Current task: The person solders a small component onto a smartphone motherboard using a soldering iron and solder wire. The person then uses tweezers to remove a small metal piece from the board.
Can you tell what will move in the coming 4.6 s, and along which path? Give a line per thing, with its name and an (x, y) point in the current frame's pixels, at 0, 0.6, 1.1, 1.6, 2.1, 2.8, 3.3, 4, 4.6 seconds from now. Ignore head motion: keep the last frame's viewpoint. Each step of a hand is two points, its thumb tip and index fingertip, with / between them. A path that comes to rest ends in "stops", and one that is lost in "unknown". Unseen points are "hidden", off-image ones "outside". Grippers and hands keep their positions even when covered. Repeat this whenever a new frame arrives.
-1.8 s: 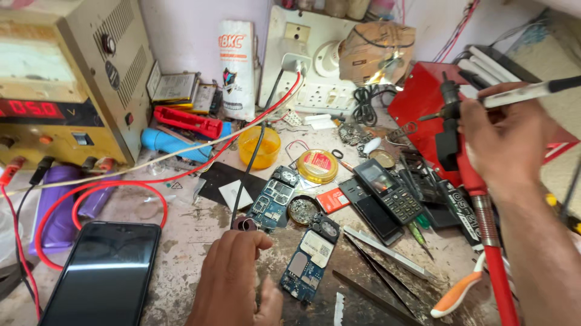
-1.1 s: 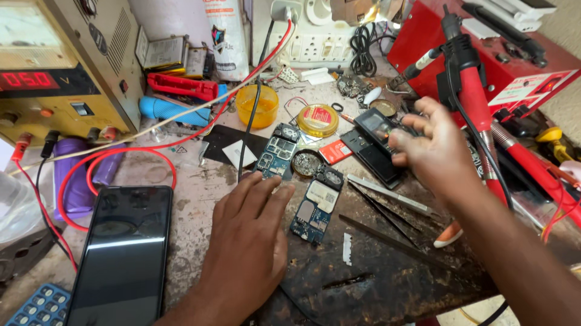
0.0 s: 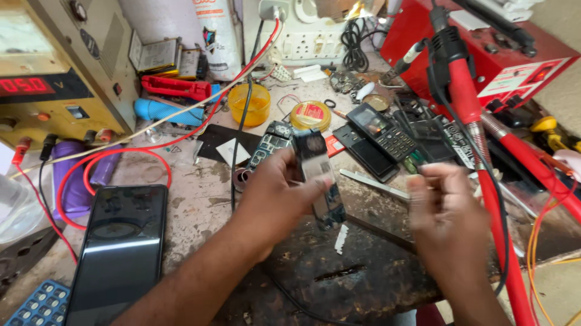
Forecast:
blue phone motherboard with white label: (319, 178) (312, 210) (310, 208) (294, 191) stops
metal tweezers: (371, 249) (399, 296) (381, 289) (398, 264) (384, 268) (374, 275) stops
left hand: (329, 179)/(321, 167) (320, 219)/(308, 188) (318, 217)/(310, 185) (299, 187)/(269, 154) (311, 214)/(280, 139) (308, 211)/(282, 144) stops
right hand: (413, 186)/(421, 179) (366, 275)/(385, 271) (364, 286)/(372, 268) (366, 250)/(372, 239) (355, 254)/(359, 241) (350, 257)/(354, 245) (347, 261)/(348, 246) stops

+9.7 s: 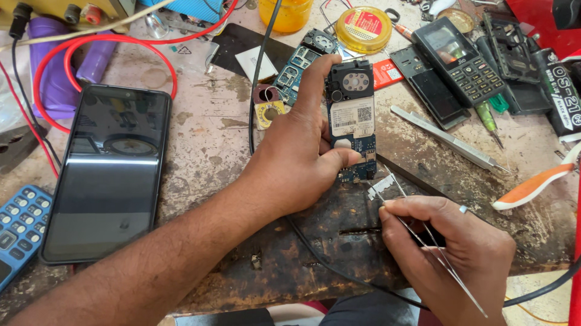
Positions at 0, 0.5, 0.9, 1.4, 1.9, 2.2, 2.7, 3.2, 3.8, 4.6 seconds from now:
blue phone motherboard with white label: (352, 121) (353, 121) (353, 121) (325, 76) (353, 104) (345, 94) (355, 82) (330, 62) (320, 48) (337, 56)
metal tweezers: (428, 241) (429, 242) (428, 242) (399, 218) (413, 196) stops
orange and white toothbrush: (538, 181) (538, 181) (538, 181) (538, 181) (560, 192) (573, 198) (440, 217) (396, 175) (409, 197) (509, 158)
left hand: (350, 156)/(331, 62) (352, 156)/(334, 60) (353, 156)/(334, 59) (341, 115)/(275, 10) (370, 136)/(352, 88) (365, 124)/(340, 73) (370, 118)/(354, 72) (351, 95)/(333, 56) (340, 80)/(325, 43) (353, 97)/(338, 47)
right hand: (391, 221)/(396, 204) (392, 221)/(396, 204) (392, 221)/(396, 207) (403, 202)/(382, 181) (529, 173)/(554, 163) (543, 204)/(559, 177) (435, 250)/(453, 207) (393, 214)/(398, 177) (396, 228)/(400, 186) (486, 187)/(505, 150)

